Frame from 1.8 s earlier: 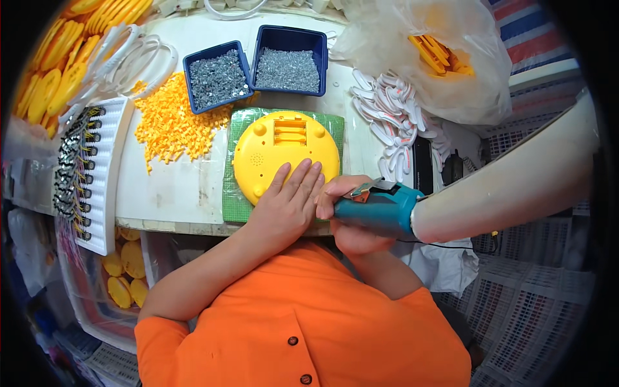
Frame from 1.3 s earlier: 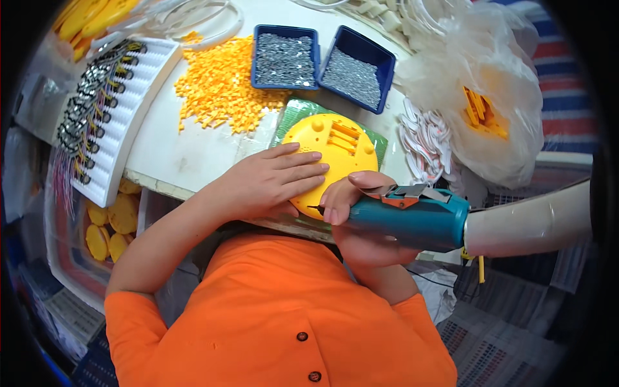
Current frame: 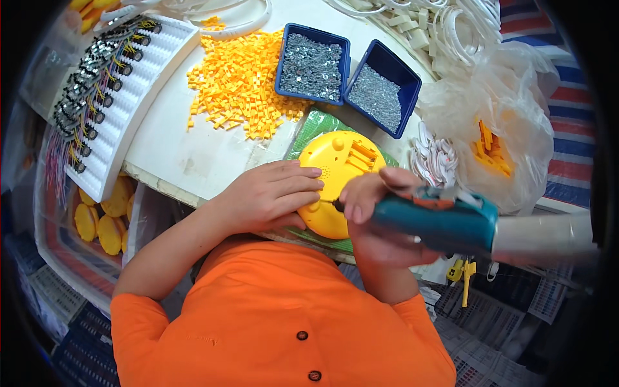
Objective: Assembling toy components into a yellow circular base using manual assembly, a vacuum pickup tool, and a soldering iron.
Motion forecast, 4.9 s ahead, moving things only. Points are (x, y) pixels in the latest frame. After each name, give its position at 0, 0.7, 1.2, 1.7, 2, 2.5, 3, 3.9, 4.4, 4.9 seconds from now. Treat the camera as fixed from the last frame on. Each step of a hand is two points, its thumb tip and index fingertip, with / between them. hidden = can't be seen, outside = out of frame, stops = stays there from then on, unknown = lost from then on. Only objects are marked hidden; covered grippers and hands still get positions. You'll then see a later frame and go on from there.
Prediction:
assembled round yellow toy: (342, 184) (342, 180) (341, 181) (339, 181) (354, 181) (370, 170) (320, 224) (134, 249) (121, 236) (137, 112)
teal electric screwdriver: (427, 220) (398, 260) (425, 221) (405, 211) (501, 147) (488, 140) stops
left hand: (304, 225)/(314, 196) (307, 222)/(314, 197) (307, 224)/(316, 196) (305, 224)/(316, 197) (321, 227)/(345, 199) (347, 184)/(362, 139) (284, 253)/(305, 255) (98, 230)/(95, 196) (108, 234)/(109, 242) (120, 121)/(129, 127)
right hand: (461, 238)/(386, 159) (334, 237)/(345, 218) (451, 253)/(392, 165) (437, 227)/(363, 156) (527, 195)/(470, 95) (386, 197)/(396, 153) (369, 272)/(365, 225) (290, 174)/(275, 149) (234, 188)/(231, 178) (240, 177)/(251, 171)

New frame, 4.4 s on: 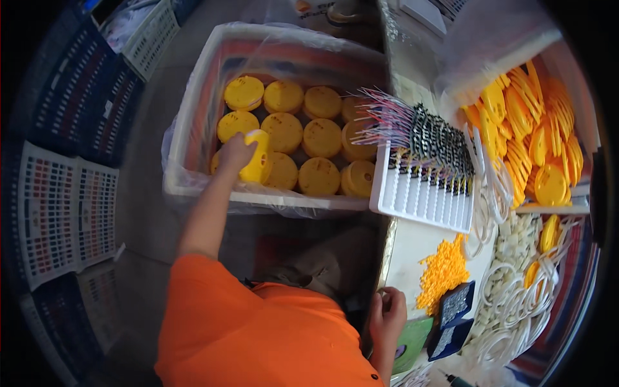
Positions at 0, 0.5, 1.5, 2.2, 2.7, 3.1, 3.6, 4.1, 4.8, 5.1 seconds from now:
assembled round yellow toy: (254, 157) (364, 146) hidden hidden hidden hidden hidden hidden hidden hidden
yellow circular base shell: hidden hidden (492, 137) (495, 140) (396, 307) (385, 347) stops
left hand: (255, 141)/(241, 138) (355, 131)/(345, 137) (487, 155)/(490, 149) (518, 110)/(517, 107) (404, 286)/(412, 275) (367, 316)/(379, 324) (363, 330)/(381, 336) (361, 331)/(375, 339) (355, 340)/(373, 337) (353, 346)/(372, 341)
right hand: (378, 297)/(384, 292) (382, 296)/(387, 300) (389, 329)/(391, 327) (392, 325)/(393, 324) (393, 345)/(391, 338) (407, 359)/(409, 356) outside outside (454, 349)/(456, 349) (469, 321)/(469, 321)

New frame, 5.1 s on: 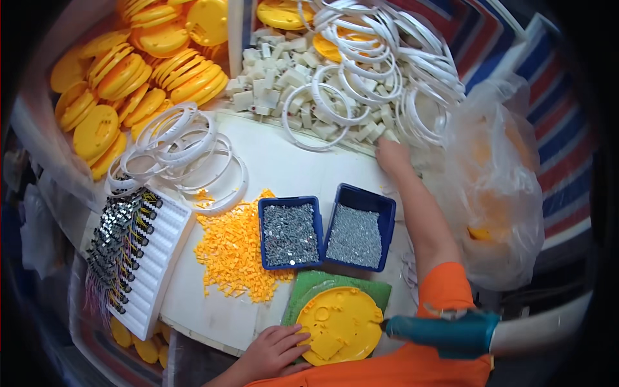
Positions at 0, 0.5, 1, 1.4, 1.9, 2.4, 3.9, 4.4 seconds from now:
yellow circular base shell: (340, 326) (340, 326) (339, 321) (328, 329) (333, 330) stops
white square gearbox: (389, 136) (412, 208) (348, 321) (354, 326) (335, 332) (331, 330) stops
left hand: (307, 365)/(307, 347) (305, 360)/(305, 345) (326, 340)/(341, 308) (318, 360)/(317, 329) (323, 345)/(341, 310) (319, 343)/(334, 314) (323, 331)/(340, 309) (331, 230)/(332, 224)
right hand: (379, 148)/(381, 145) (424, 206)/(423, 204) (360, 325)/(358, 321) (364, 329)/(362, 325) (343, 336)/(341, 331) (343, 336)/(338, 331) (370, 238)/(376, 236) (362, 240)/(366, 237)

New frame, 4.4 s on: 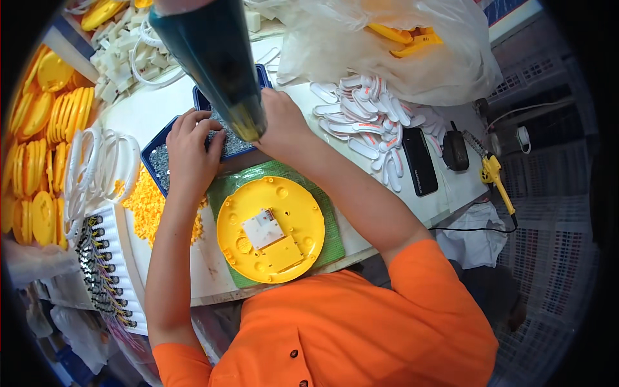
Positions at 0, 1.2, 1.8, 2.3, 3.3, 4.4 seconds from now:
teal electric screwdriver: (215, 63) (215, 63) (215, 63) (215, 63) (215, 63) (357, 204)
left hand: (218, 134)/(216, 128) (249, 222)/(243, 222) (234, 168)/(230, 158) (227, 135)/(224, 132) (261, 252)/(256, 249) (298, 238)/(276, 192)
right hand: (246, 123)/(248, 118) (276, 198)/(277, 193) (248, 127)/(249, 120) (269, 122)/(269, 114) (305, 215)/(306, 209) (354, 223)/(276, 217)

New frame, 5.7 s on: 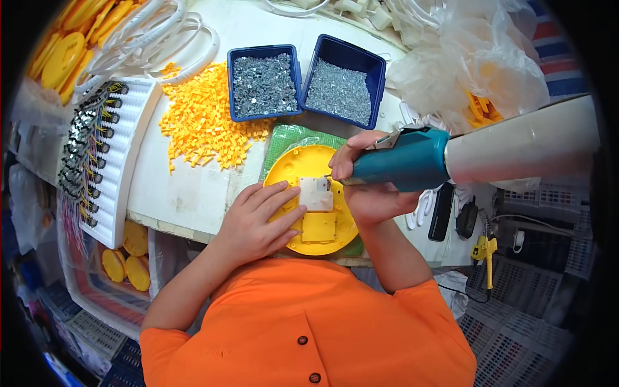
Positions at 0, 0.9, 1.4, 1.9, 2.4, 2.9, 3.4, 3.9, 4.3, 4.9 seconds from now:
teal electric screwdriver: (399, 162) (378, 165) (366, 225) (432, 160) (459, 107) stops
small speaker with wired circuit board: hidden hidden hidden (106, 95) (106, 95) (108, 103) (64, 86) (289, 233) (285, 200) (293, 189)
left hand: (289, 231)/(302, 209) (294, 229)/(304, 208) (291, 226)/(298, 204) (279, 214)/(283, 187) (120, 115)/(115, 112) (116, 112)/(113, 111) (66, 87)/(72, 85) (282, 240)/(281, 231) (272, 218)/(273, 203) (257, 92)/(255, 82)
right hand: (434, 186)/(353, 136) (412, 192)/(325, 133) (373, 223)/(311, 201) (472, 194)/(416, 95) (405, 166)/(403, 141) (389, 184)/(388, 163) (354, 196)/(346, 182) (299, 217)/(285, 218) (293, 207)/(293, 195) (300, 197)/(302, 183)

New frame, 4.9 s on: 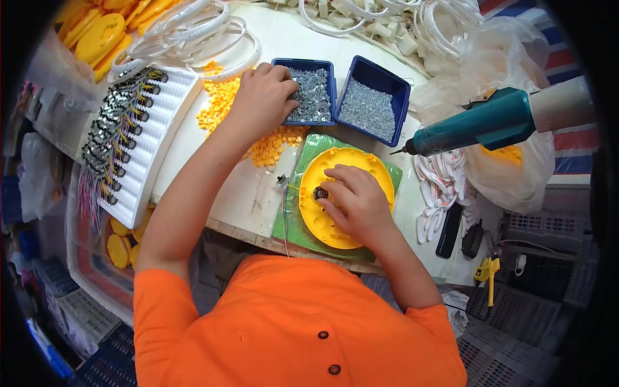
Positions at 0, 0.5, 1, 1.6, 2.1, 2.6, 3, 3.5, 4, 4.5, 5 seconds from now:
teal electric screwdriver: (476, 126) (462, 101) (426, 174) (426, 186) (429, 186) (408, 166) (404, 162) (392, 165) (450, 184) (432, 183) (423, 179)
left hand: (296, 102)/(295, 92) (318, 123)/(314, 118) (334, 210)/(334, 203) (335, 209)/(336, 202) (331, 208)/(333, 197) (324, 197)/(320, 158) (326, 197)/(321, 158) (326, 197)/(322, 158) (315, 122)/(314, 100) (297, 105)/(298, 98) (321, 197)/(320, 189)
right hand: (326, 202)/(330, 189) (492, 130)/(445, 83) (458, 195)/(391, 135) (458, 210)/(391, 148) (457, 206)/(384, 144) (438, 188)/(368, 132) (433, 184)/(363, 131) (422, 180)/(349, 134) (480, 212)/(417, 140) (462, 203)/(394, 144) (451, 208)/(377, 144)

